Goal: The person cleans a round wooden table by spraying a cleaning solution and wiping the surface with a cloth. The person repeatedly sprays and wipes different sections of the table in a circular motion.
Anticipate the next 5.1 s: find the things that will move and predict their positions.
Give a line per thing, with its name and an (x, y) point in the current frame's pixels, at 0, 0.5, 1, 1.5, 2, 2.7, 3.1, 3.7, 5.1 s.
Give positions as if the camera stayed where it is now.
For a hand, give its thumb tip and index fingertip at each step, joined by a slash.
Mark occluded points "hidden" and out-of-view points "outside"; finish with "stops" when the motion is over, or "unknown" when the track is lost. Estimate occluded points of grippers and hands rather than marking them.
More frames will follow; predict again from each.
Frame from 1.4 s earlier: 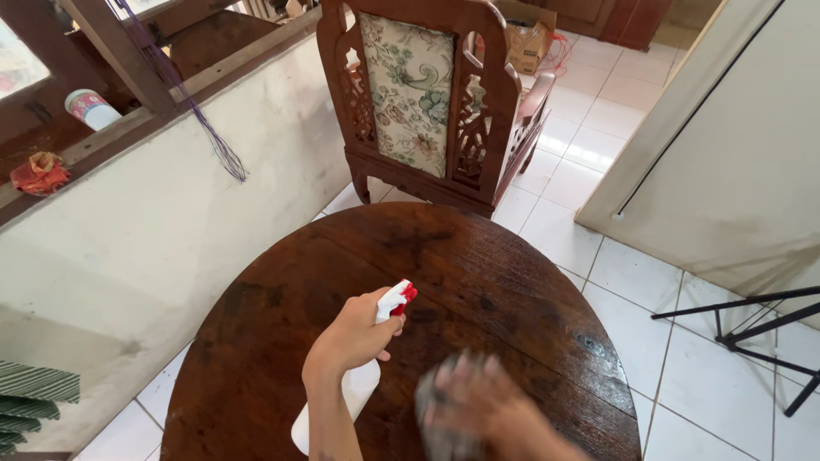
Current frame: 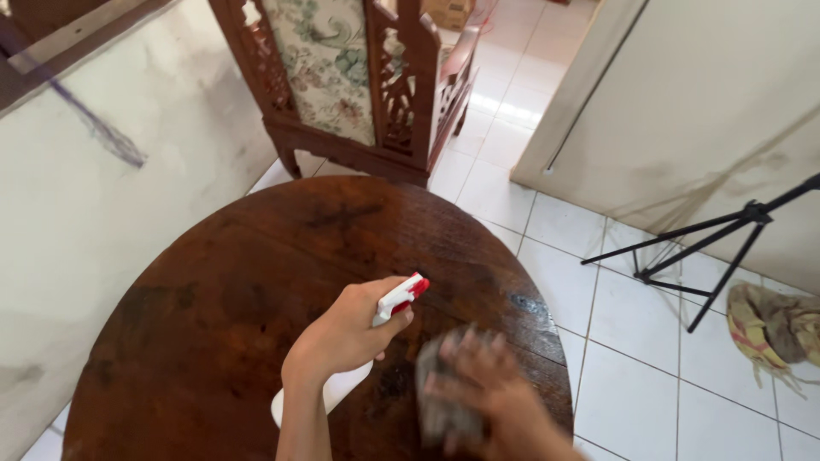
white spray bottle with red nozzle: (343, 359) (321, 361) (285, 355) (281, 366) (266, 366) (281, 368) (316, 359) (438, 241) (439, 278)
gray checkered cloth: (459, 387) (430, 260) (449, 351) (366, 259) (458, 322) (369, 333) (375, 347) (378, 346) (358, 323)
left hand: (413, 315)/(421, 294) (375, 310)/(383, 284) (325, 292)/(325, 253) (320, 301)/(318, 261) (304, 292)/(292, 258) (321, 302)/(322, 269) (357, 297)/(339, 267) (410, 327)/(375, 290) (382, 320)/(355, 281)
right hand: (445, 419)/(428, 381) (410, 292)/(403, 255) (441, 392)/(423, 347) (346, 298)/(344, 256) (439, 359)/(433, 312) (349, 371)/(334, 329) (365, 373)/(360, 313) (396, 238)/(394, 180) (396, 293)/(369, 261)

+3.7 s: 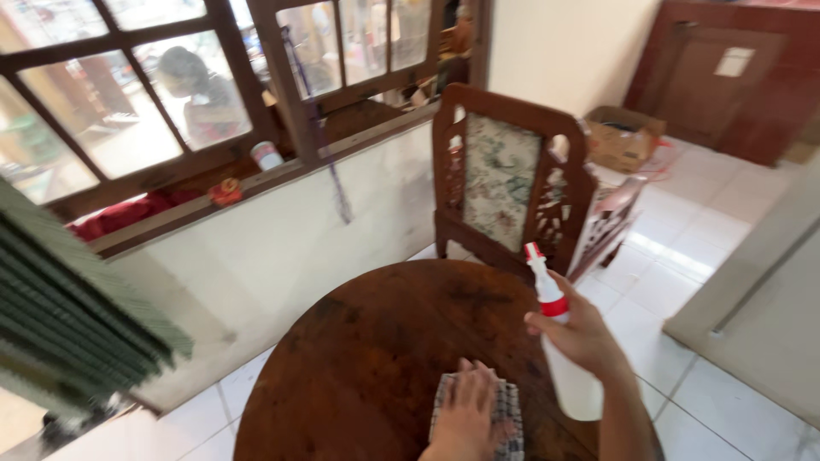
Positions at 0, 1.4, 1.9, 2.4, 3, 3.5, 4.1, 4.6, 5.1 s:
white spray bottle with red nozzle: (564, 338) (556, 368) (556, 382) (556, 378) (557, 375) (573, 377) (540, 371) (541, 349) (531, 349)
gray checkered cloth: (477, 416) (465, 387) (369, 327) (474, 432) (439, 357) (399, 321) (405, 341) (502, 393) (412, 351)
left hand: (512, 412)/(490, 364) (488, 395)/(475, 349) (393, 324)/(366, 301) (493, 453)/(492, 400) (460, 365)/(437, 330) (430, 324)/(400, 296) (430, 347)/(402, 313) (516, 399)/(519, 362) (439, 361)/(413, 327)
right hand: (526, 320)/(538, 273) (513, 365)/(496, 331) (515, 386)/(498, 367) (521, 385)/(508, 366) (515, 375)/(514, 353) (526, 377)/(522, 337) (500, 375)/(508, 364) (496, 331)/(498, 323) (481, 329)/(486, 324)

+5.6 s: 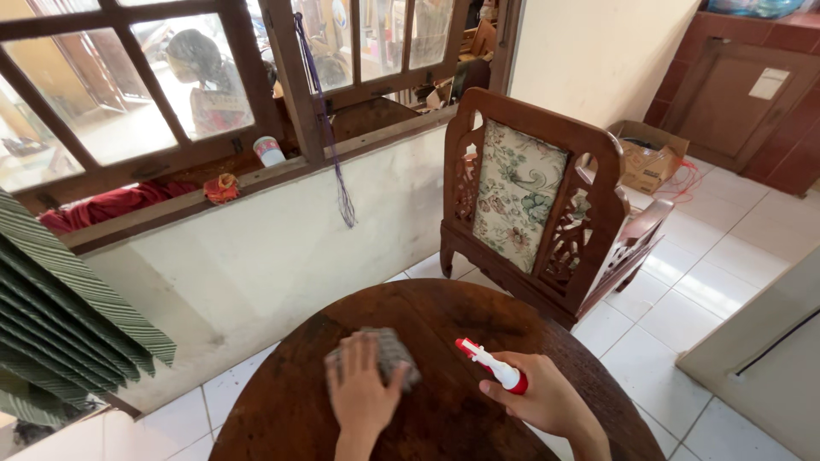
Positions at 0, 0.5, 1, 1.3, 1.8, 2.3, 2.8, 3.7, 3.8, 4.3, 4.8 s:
white spray bottle with red nozzle: (534, 407) (533, 402) (523, 414) (530, 426) (518, 441) (520, 444) (521, 441) (548, 445) stops
gray checkered cloth: (374, 362) (475, 411) (447, 417) (400, 407) (458, 448) (458, 455) (391, 419) (481, 453) (457, 443) (475, 442) (429, 426)
left hand: (409, 368)/(376, 335) (488, 426)/(477, 382) (472, 432)/(455, 384) (435, 420)/(409, 374) (472, 458)/(467, 418) outside/(475, 424) (424, 428)/(394, 385) (486, 460)/(486, 422) (466, 455)/(456, 406) outside/(483, 419) (451, 446)/(439, 400)
right hand: (482, 386)/(483, 367) (481, 384)/(485, 367) (472, 399)/(473, 374) (473, 414)/(469, 380) (460, 424)/(459, 399) (462, 430)/(460, 405) (464, 428)/(463, 399) (504, 453)/(487, 387) (505, 452)/(488, 387) (502, 452)/(485, 391) (502, 454)/(484, 392)

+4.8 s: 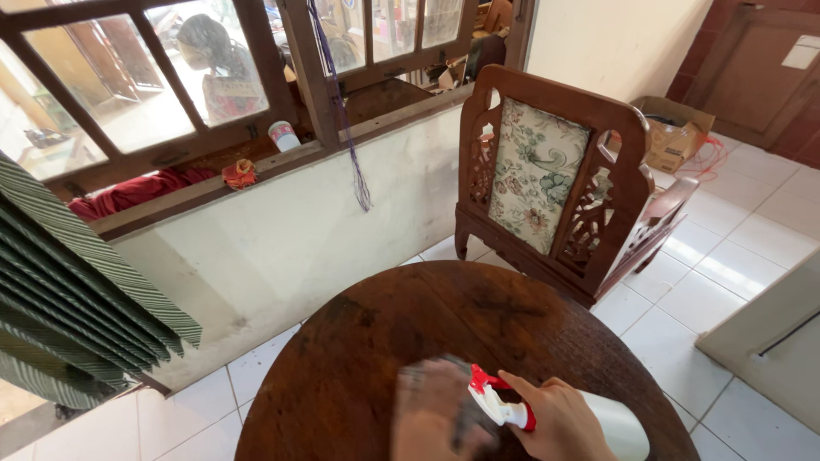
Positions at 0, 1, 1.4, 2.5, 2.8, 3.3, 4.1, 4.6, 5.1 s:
white spray bottle with red nozzle: (565, 421) (554, 420) (561, 421) (551, 426) (550, 429) (547, 432) (549, 427) (549, 423) (548, 434)
gray checkered cloth: (446, 403) (439, 386) (482, 421) (392, 372) (459, 407) (377, 377) (381, 381) (436, 394) (478, 419)
left hand: (467, 423)/(455, 379) (465, 414)/(448, 360) (502, 439)/(493, 391) (422, 382)/(400, 343) (487, 432)/(467, 381) (409, 383)/(385, 348) (419, 390)/(391, 355) (455, 420)/(446, 372) (492, 432)/(492, 394)
right hand: (518, 430)/(501, 371) (514, 393)/(520, 403) (520, 385)/(531, 399) (510, 399)/(517, 397) (507, 404)/(514, 397) (504, 404)/(508, 395) (507, 406)/(515, 397) (509, 408)/(517, 382) (504, 415)/(512, 400)

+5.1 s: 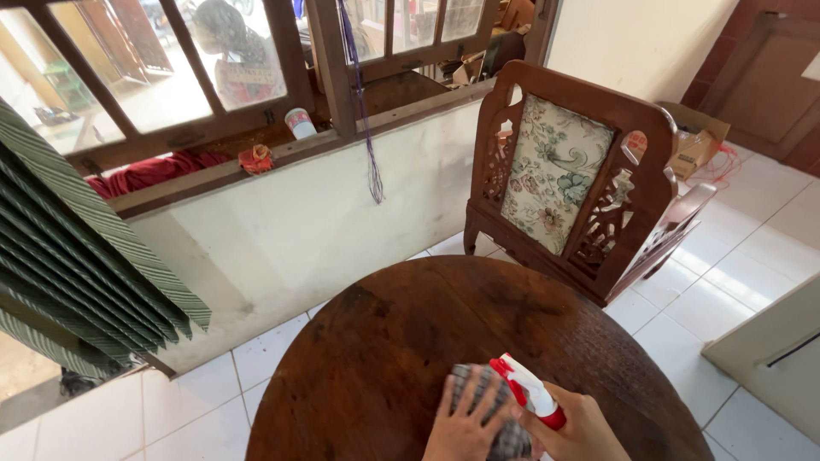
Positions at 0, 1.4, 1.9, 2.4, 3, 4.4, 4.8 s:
gray checkered cloth: (488, 411) (457, 382) (396, 354) (495, 402) (487, 396) (481, 368) (464, 362)
left hand: (501, 425)/(504, 387) (499, 418)/(459, 367) (439, 375)/(405, 336) (515, 438)/(517, 398) (509, 430)/(511, 392) (491, 416)/(492, 382) (460, 398)/(439, 352)

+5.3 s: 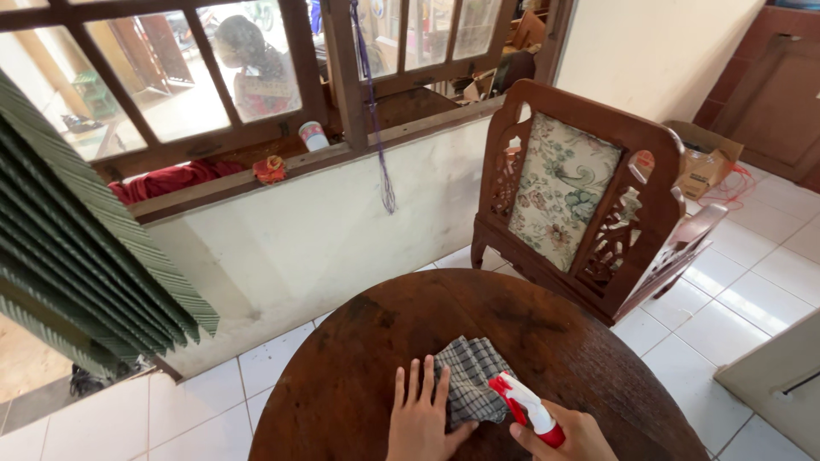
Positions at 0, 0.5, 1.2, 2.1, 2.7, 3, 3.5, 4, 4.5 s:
white spray bottle with red nozzle: (556, 441) (554, 438) (542, 430) (417, 416) (413, 405) (418, 405) (412, 411) (411, 411) (420, 407)
gray checkered cloth: (471, 382) (453, 367) (462, 384) (476, 374) (543, 411) (548, 376) (577, 444) (479, 367) (595, 451)
left hand: (470, 423)/(444, 368) (460, 418)/(468, 390) (477, 429)/(477, 403) (413, 383)/(435, 361) (408, 345)/(434, 360) (451, 346)/(446, 350) (460, 371)/(458, 368) (456, 374)/(451, 378) (464, 373)/(458, 378)
right hand: (516, 425)/(524, 400) (515, 423)/(526, 417) (502, 418)/(507, 405) (440, 383)/(445, 338) (512, 406)/(526, 357) (515, 373)/(542, 334) (549, 447)/(564, 395) (447, 391)/(448, 352) (560, 460)/(575, 411)

